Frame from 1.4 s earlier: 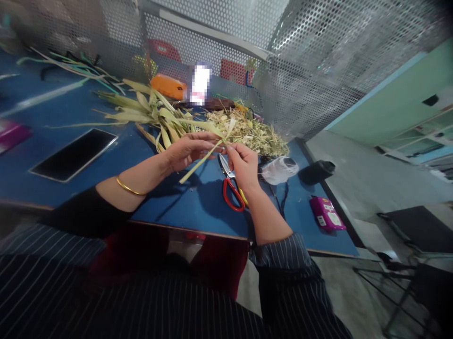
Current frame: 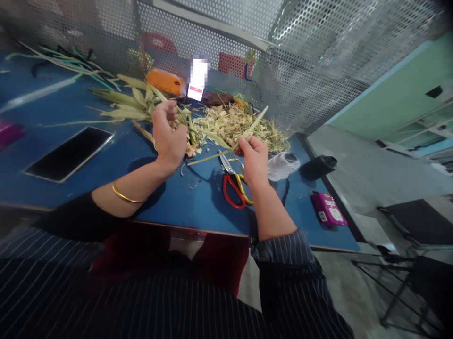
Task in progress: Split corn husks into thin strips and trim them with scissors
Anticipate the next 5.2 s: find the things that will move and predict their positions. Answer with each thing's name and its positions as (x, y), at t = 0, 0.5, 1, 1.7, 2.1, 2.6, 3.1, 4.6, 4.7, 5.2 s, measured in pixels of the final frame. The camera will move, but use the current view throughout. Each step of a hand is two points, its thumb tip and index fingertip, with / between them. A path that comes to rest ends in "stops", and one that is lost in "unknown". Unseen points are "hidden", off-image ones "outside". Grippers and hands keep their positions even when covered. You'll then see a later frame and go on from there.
knotted pale green corn husk strip: (236, 148) (225, 144) (223, 152) (210, 148) (217, 163) (206, 152) (205, 149) (208, 145) (205, 143) (219, 149)
left hand: (192, 126)/(189, 107) (223, 155)/(225, 141) (228, 160)/(222, 168) (216, 147)/(214, 148) (223, 173)/(217, 179) (211, 153)/(208, 151) (211, 152)/(213, 151) (211, 142)/(207, 138) (213, 144)/(210, 141) (221, 156)/(220, 161)
right hand: (240, 135)/(241, 149) (228, 141)/(228, 152) (227, 143)/(228, 153) (211, 159)/(212, 168) (215, 150)/(216, 154) (207, 168)/(207, 168) (200, 170)/(195, 165) (213, 156)/(210, 153) (212, 159)/(204, 156) (225, 145)/(229, 158)

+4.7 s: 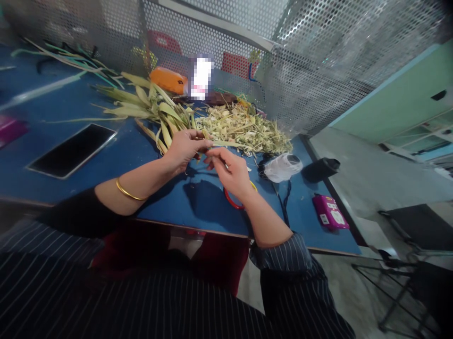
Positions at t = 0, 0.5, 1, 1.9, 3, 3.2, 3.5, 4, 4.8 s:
knotted pale green corn husk strip: (208, 142) (222, 149) (215, 147) (206, 147) (219, 152) (220, 153) (225, 167) (224, 165) (215, 156)
left hand: (216, 143)/(213, 140) (224, 156)/(222, 161) (217, 144)/(212, 145) (215, 142)/(211, 142) (218, 155)/(219, 154) (219, 158)/(221, 159) (221, 171)/(224, 172) (225, 173)/(221, 177) (221, 155)/(213, 159)
right hand: (214, 158)/(207, 155) (228, 145)/(231, 158) (227, 146)/(231, 142) (226, 145)/(225, 148) (220, 152)/(225, 156) (221, 152)/(222, 154) (235, 143)/(234, 152) (233, 140)/(228, 146) (227, 152)/(225, 157)

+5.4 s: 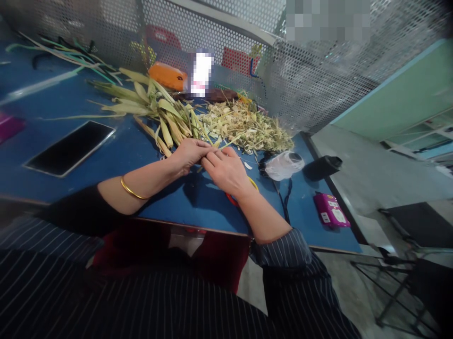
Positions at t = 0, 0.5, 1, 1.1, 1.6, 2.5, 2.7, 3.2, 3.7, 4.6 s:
knotted pale green corn husk strip: (214, 148) (209, 150) (210, 149) (211, 148) (217, 150) (214, 152) (214, 154) (216, 154) (219, 155) (222, 157)
left hand: (220, 152)/(216, 153) (221, 145)/(214, 146) (219, 145)/(216, 143) (219, 145)/(216, 144) (223, 145)/(220, 151) (222, 150)/(215, 153) (223, 149)/(215, 152) (220, 150)/(213, 153) (223, 154)/(218, 159) (227, 160)/(218, 164)
right hand: (206, 162)/(205, 164) (202, 174)/(199, 177) (203, 170)/(198, 174) (201, 173)/(196, 178) (228, 138)/(227, 149) (226, 139)/(224, 153) (211, 157)/(218, 165) (218, 159)/(225, 166) (224, 145)/(225, 150) (227, 144)/(228, 152)

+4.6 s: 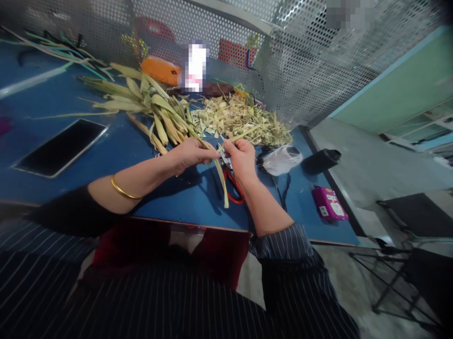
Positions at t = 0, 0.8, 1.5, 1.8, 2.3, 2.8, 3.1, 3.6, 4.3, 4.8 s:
knotted pale green corn husk strip: (218, 153) (215, 161) (216, 167) (217, 153) (211, 143) (209, 144) (212, 142) (215, 146) (215, 132) (208, 135)
left hand: (223, 156)/(214, 160) (223, 165)/(211, 174) (220, 170)/(216, 174) (222, 152)/(219, 159) (218, 143)/(218, 141) (213, 142)/(210, 134) (218, 141)/(218, 143) (222, 146)/(217, 149) (213, 133)/(217, 134) (213, 137)/(209, 138)
right hand: (223, 140)/(224, 148) (212, 148)/(211, 148) (216, 145)/(219, 149) (239, 131)/(235, 135) (205, 151)/(208, 163) (209, 147)/(213, 158) (226, 136)/(226, 140) (229, 134)/(227, 140) (220, 137)/(220, 149) (222, 139)/(217, 141)

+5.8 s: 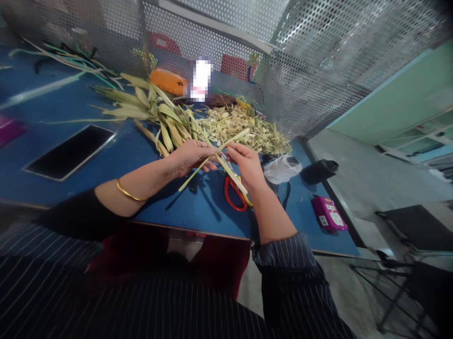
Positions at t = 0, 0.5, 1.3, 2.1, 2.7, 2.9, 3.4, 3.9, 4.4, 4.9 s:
knotted pale green corn husk strip: (216, 152) (218, 161) (209, 154) (211, 154) (218, 154) (214, 151) (217, 153) (221, 155) (214, 150) (212, 152)
left hand: (222, 152)/(221, 157) (225, 161)/(220, 168) (211, 157)/(206, 156) unknown
right hand: (226, 150)/(222, 149) (233, 143)/(233, 159) (211, 169)/(211, 170) (211, 164)/(208, 166) (223, 151)/(226, 156) (221, 152)/(221, 161) (221, 155)/(217, 155) (225, 151)/(231, 163) (221, 155)/(220, 153) (214, 156)/(211, 165)

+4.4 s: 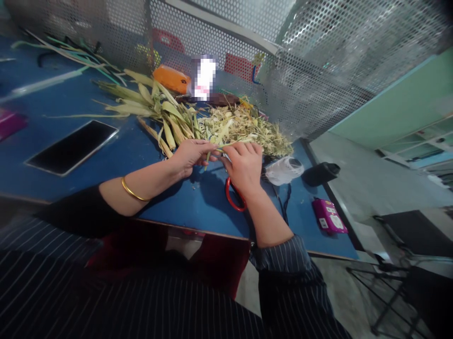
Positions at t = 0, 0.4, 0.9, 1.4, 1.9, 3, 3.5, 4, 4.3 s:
knotted pale green corn husk strip: (217, 149) (215, 151) (214, 149) (218, 151) (219, 150) (227, 174) (226, 169) (223, 164) (217, 156)
left hand: (219, 146)/(217, 148) (217, 146)/(214, 146) (218, 147)/(211, 142) (220, 153)/(213, 150) (220, 154)/(215, 149) (225, 177)/(226, 179) (228, 173)/(225, 178) (227, 171)/(222, 174) (226, 157)/(218, 163)
right hand: (224, 154)/(223, 153) (217, 155)/(214, 164) (229, 145)/(224, 156) (241, 143)/(233, 145) (227, 157)/(226, 162) (232, 148)/(234, 158) (240, 142)/(238, 152) (237, 142)/(233, 143) (228, 153)/(227, 159)

